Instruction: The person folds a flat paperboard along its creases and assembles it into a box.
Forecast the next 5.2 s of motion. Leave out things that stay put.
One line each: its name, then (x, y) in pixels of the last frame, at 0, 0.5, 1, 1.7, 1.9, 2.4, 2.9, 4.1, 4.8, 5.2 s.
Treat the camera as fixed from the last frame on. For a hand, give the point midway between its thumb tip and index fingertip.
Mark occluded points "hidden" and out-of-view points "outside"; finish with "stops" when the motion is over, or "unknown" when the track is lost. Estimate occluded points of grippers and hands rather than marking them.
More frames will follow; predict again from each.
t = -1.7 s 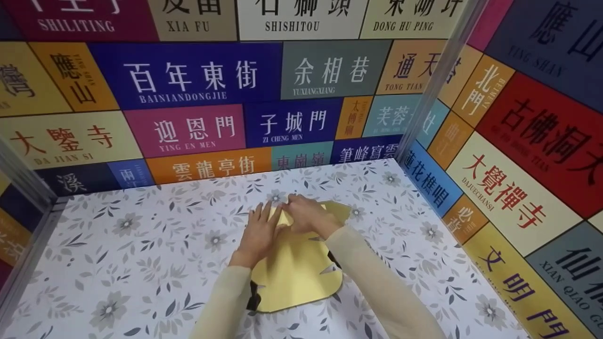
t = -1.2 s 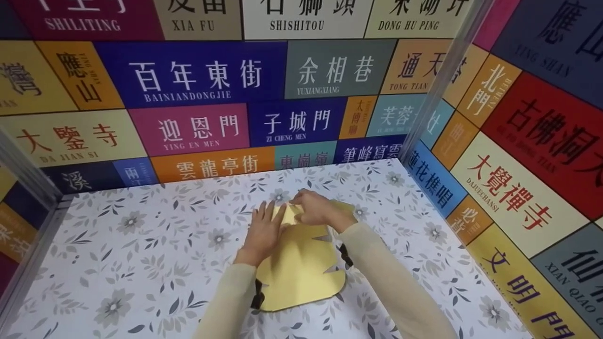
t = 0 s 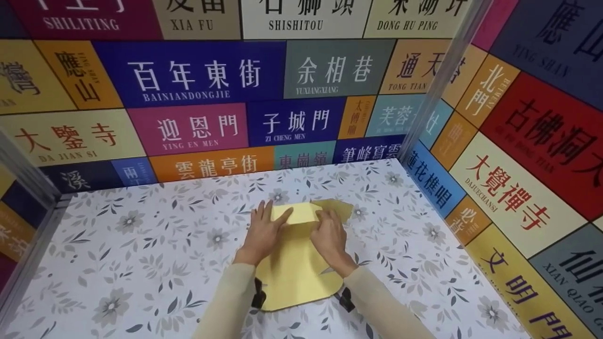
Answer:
right hand: (323, 213) (315, 217) (315, 217) (326, 224) (328, 231) (322, 227) (318, 223) (316, 221) (319, 214) (325, 208)

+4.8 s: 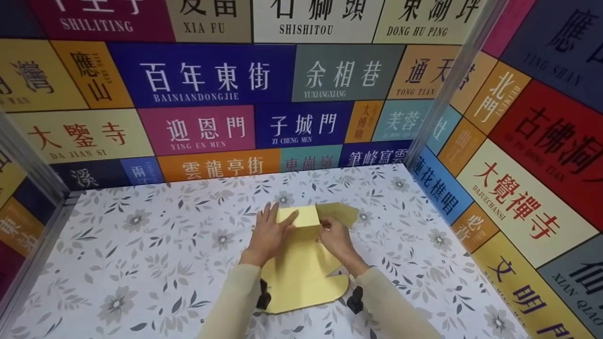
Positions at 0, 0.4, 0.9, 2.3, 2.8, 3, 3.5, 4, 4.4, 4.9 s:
right hand: (325, 217) (331, 211) (349, 202) (354, 213) (350, 220) (347, 222) (340, 227) (335, 233) (328, 235) (322, 228)

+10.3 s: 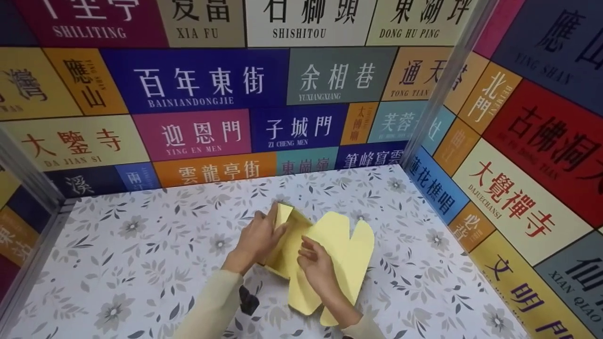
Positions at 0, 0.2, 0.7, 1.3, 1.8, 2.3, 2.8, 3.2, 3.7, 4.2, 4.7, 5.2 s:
yellow paperboard box: (313, 256) (310, 253) (301, 250) (296, 246) (292, 248) (285, 254) (281, 261) (279, 264) stops
left hand: (288, 208) (283, 209) (270, 219) (262, 239) (258, 255) (256, 274) (257, 287) (258, 293) (257, 292) (243, 274) (236, 239) (240, 249)
right hand: (307, 242) (301, 251) (305, 272) (314, 270) (312, 266) (316, 266) (315, 269) (314, 272) (314, 273) (329, 257) (332, 234) (332, 242)

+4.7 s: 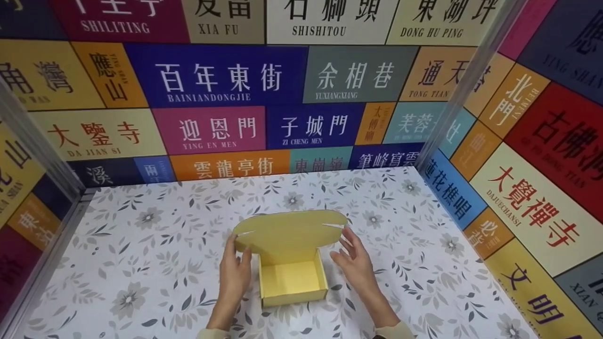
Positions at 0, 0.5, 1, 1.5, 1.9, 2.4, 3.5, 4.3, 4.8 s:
yellow paperboard box: (291, 264) (290, 264) (292, 263) (292, 265) (293, 269) (294, 275) (294, 279) (293, 280) (294, 286)
left hand: (249, 235) (252, 245) (262, 248) (264, 248) (266, 255) (267, 263) (253, 271) (270, 264) (270, 267)
right hand: (345, 234) (344, 242) (335, 251) (333, 253) (333, 259) (334, 266) (352, 261) (327, 250) (322, 259)

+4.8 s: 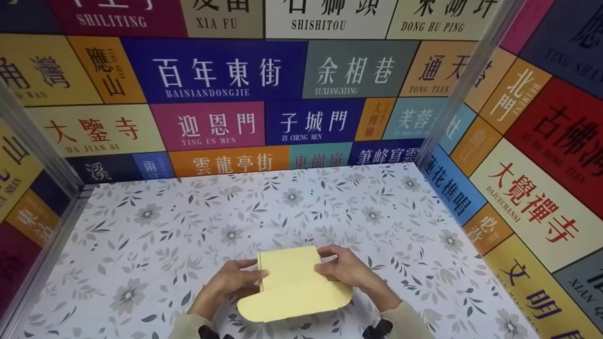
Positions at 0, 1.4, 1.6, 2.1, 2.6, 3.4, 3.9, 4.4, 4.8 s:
yellow paperboard box: (293, 282) (293, 284) (293, 284) (293, 283) (295, 273) (290, 264) stops
right hand: (321, 254) (326, 257) (327, 261) (329, 260) (333, 256) (329, 248) (326, 252) (326, 251) (338, 242)

